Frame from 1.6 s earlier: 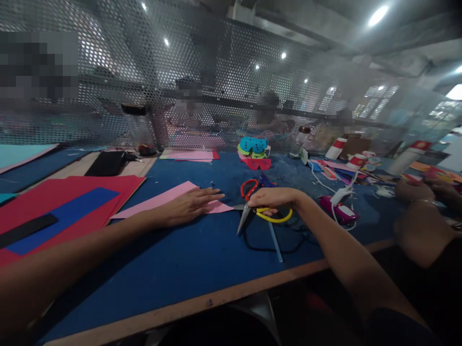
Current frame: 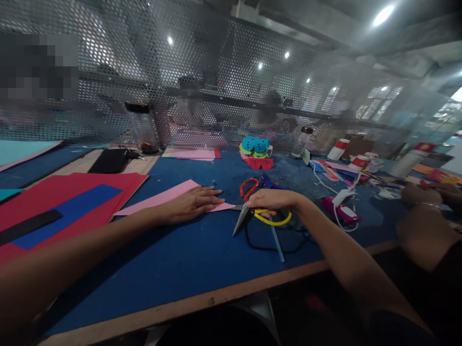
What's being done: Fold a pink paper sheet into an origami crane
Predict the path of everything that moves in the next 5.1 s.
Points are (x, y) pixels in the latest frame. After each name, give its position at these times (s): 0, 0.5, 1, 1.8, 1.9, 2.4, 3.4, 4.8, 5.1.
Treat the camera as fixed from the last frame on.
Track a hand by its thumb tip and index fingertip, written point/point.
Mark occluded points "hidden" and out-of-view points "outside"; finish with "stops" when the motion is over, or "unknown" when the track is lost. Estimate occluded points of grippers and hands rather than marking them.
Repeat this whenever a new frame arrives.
scissors with red and yellow handles: (253, 206) (251, 208) (251, 208) (245, 210) (245, 210) (243, 211) (236, 211) (230, 210) (227, 211)
left hand: (214, 208)/(225, 202) (214, 208)/(225, 202) (208, 200)/(220, 192) (188, 204)/(200, 196) (188, 204)/(200, 196) (188, 204)/(200, 196) (186, 204)/(197, 193) stops
right hand: (245, 205)/(259, 214) (243, 207)/(259, 214) (243, 207)/(260, 215) (237, 208)/(254, 216) (237, 209)/(254, 216) (236, 209)/(252, 217) (227, 209)/(242, 217) (222, 209)/(236, 217) (219, 210)/(236, 218)

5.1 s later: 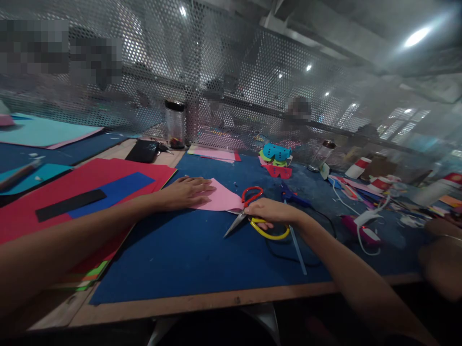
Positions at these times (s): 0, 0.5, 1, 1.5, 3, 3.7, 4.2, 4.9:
scissors with red and yellow handles: (250, 214) (249, 216) (247, 215) (242, 214) (241, 216) (236, 214) stops
right hand: (243, 212)/(258, 223) (242, 212)/(256, 223) (240, 212)/(253, 224) (236, 210)/(249, 222) (234, 212)/(248, 225) (229, 210)/(242, 224) stops

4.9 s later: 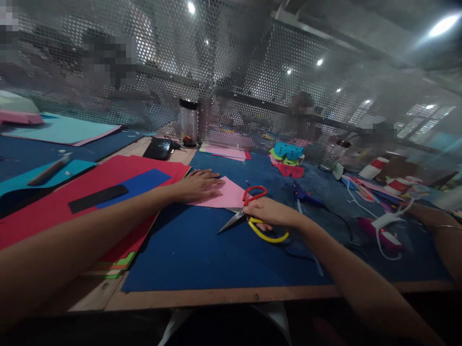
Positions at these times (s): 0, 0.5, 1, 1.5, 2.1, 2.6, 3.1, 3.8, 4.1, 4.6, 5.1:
scissors with red and yellow handles: (248, 213) (248, 213) (246, 215) (242, 214) (237, 213) (233, 213) (234, 214) (236, 214) (237, 214) (241, 214) (236, 215)
left hand: (220, 194)/(224, 184) (220, 194)/(224, 183) (220, 194)/(224, 183) (219, 191)/(224, 177) (216, 192)/(220, 180) (216, 192)/(220, 180) (215, 189)/(219, 177) (202, 195)/(210, 175) (192, 197)/(205, 176) (198, 193)/(206, 176) (201, 195)/(211, 185)
right hand: (242, 210)/(257, 224) (241, 211)/(256, 224) (239, 212)/(256, 227) (237, 211)/(251, 226) (232, 210)/(244, 225) (228, 211)/(241, 226) (228, 211)/(242, 227) (230, 212)/(244, 226) (232, 212)/(245, 227) (235, 212)/(249, 227) (229, 212)/(243, 229)

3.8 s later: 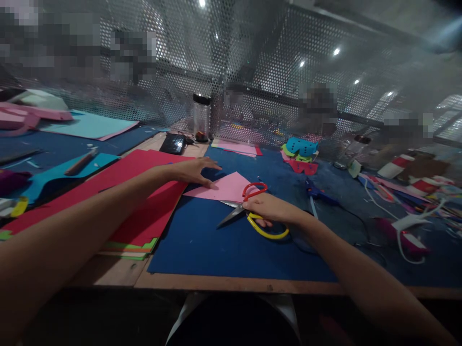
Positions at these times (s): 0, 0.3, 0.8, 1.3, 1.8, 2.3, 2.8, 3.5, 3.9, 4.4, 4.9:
scissors with red and yellow handles: (249, 208) (250, 207) (254, 208) (248, 208) (245, 208) (242, 208) stops
left hand: (215, 188)/(222, 169) (205, 190)/(217, 170) (211, 186)/(219, 171) (214, 189)/(223, 179) unknown
right hand: (243, 205)/(257, 220) (245, 205)/(258, 220) (247, 206)/(262, 221) (242, 206)/(256, 222) (239, 205)/(253, 221) (236, 205)/(248, 220) (235, 204)/(247, 220) (235, 204)/(247, 220) (231, 203)/(242, 218) (232, 203)/(244, 219) (234, 204)/(246, 219)

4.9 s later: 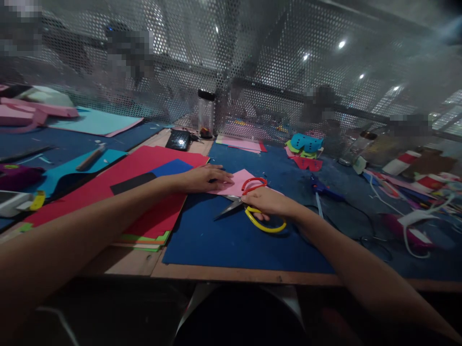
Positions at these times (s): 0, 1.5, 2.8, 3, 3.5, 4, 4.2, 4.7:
scissors with red and yellow handles: (247, 201) (248, 204) (239, 206) (239, 206) (238, 206) (237, 206) stops
right hand: (241, 199)/(254, 214) (242, 203)/(257, 218) (233, 204)/(246, 219) (233, 204)/(246, 218) (232, 204)/(244, 218) stops

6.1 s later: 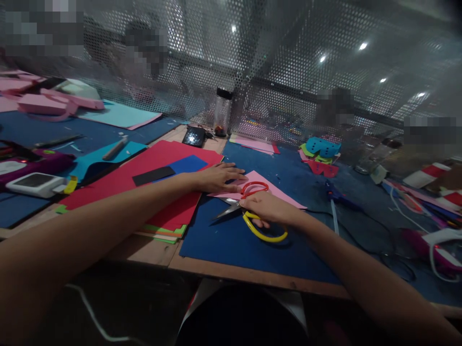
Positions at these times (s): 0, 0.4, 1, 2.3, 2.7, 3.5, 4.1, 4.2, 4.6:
left hand: (241, 191)/(248, 180) (240, 189)/(247, 178) (221, 193)/(232, 176) (219, 195)/(232, 189) stops

